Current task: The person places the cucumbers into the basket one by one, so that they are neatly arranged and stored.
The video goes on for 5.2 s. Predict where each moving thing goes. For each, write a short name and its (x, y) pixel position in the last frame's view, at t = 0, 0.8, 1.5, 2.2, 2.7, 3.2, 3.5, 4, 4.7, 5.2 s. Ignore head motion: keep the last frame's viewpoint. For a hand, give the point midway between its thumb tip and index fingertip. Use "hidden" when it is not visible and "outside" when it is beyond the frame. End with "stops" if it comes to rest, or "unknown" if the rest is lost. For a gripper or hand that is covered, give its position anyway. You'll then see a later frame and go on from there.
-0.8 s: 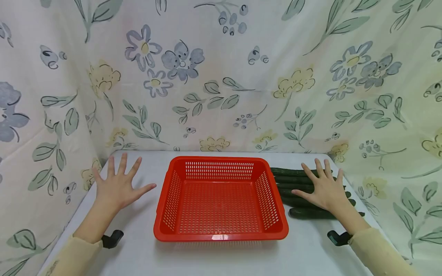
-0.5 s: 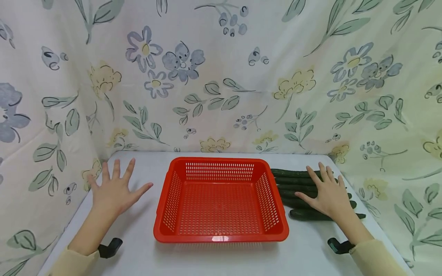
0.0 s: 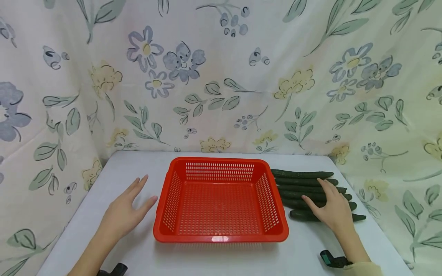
slender dark green cucumber: (326, 216) (326, 216) (326, 216) (327, 216) (329, 219) (328, 219) (328, 218) (330, 219) (336, 212) (338, 210)
left hand: (150, 187) (171, 205) (171, 212) stops
right hand: (313, 189) (335, 195) (356, 208) (349, 215) (347, 224) (347, 223) (347, 225) (349, 224) (358, 219) (359, 217)

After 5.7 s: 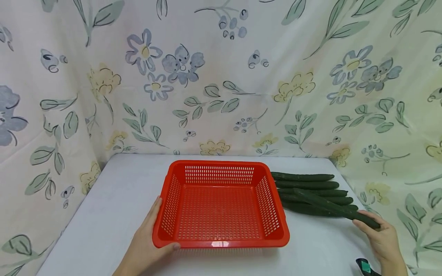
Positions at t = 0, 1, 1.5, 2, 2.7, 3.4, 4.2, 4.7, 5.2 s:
slender dark green cucumber: (336, 208) (305, 180) (265, 167) (238, 164) (222, 174) (218, 179) (215, 184) stops
right hand: (356, 217) (325, 186) (286, 171) (259, 166) (238, 173) (230, 176) (233, 184) (239, 185) (248, 170)

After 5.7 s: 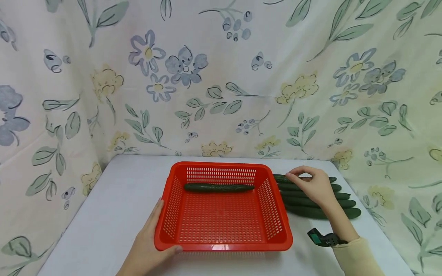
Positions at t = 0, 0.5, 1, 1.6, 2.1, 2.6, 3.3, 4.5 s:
right hand: (288, 176) (318, 200) (323, 213) (320, 216) (319, 218) stops

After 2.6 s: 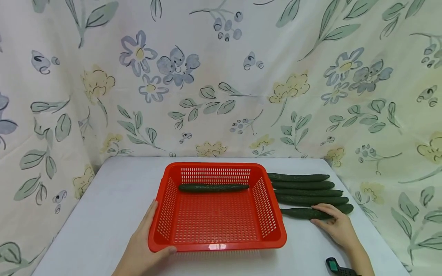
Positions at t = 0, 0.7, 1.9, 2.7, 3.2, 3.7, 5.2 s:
thick curved green cucumber: (316, 214) (316, 216) (316, 215) (316, 216) (315, 214) (316, 215) (320, 197)
right hand: (312, 216) (312, 215) (310, 215) (312, 216) (312, 216) (310, 215) (315, 197)

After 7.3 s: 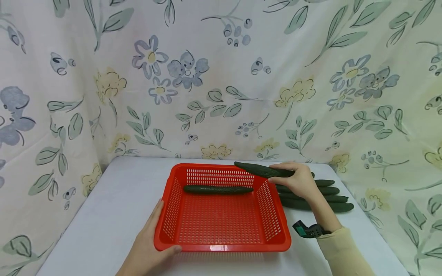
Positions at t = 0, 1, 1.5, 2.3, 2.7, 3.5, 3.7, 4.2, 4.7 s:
thick curved green cucumber: (275, 173) (234, 170) (221, 176) (220, 191) (219, 198) stops
right hand: (270, 174) (227, 172) (215, 179) (212, 194) (210, 200) (213, 200) (221, 201) (230, 198) (238, 187)

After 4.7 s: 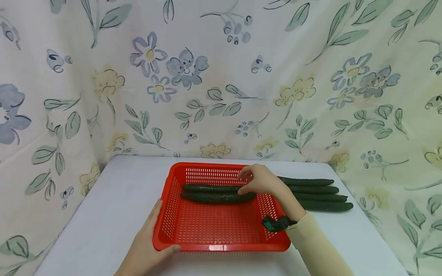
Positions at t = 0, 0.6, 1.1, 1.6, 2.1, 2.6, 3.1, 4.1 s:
right hand: (238, 187) (272, 184) (296, 195) (313, 197) (319, 200) (318, 205) (315, 209) (315, 208)

